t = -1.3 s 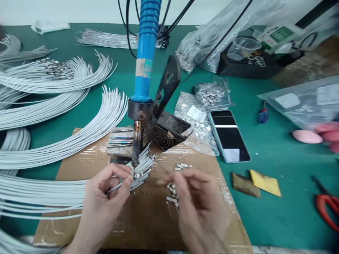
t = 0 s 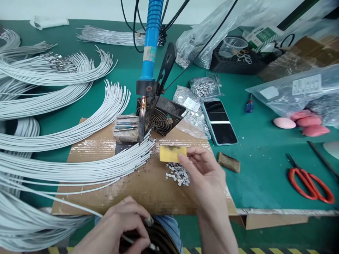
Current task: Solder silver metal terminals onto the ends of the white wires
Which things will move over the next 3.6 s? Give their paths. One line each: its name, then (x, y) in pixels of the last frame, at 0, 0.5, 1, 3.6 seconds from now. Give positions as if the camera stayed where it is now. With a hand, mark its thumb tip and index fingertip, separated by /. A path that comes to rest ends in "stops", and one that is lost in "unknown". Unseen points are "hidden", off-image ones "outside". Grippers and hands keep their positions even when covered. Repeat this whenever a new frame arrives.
yellow sponge: (173, 154) (141, 148) (139, 149) (234, 154)
white wire with metal terminal: (87, 210) (104, 218) (104, 218) hidden
left hand: (146, 223)/(150, 236) (134, 153)/(130, 141) (133, 150)/(135, 145) unknown
right hand: (183, 153)/(191, 152) (148, 146)/(154, 145) (148, 153)/(148, 149) (190, 172)/(157, 183)

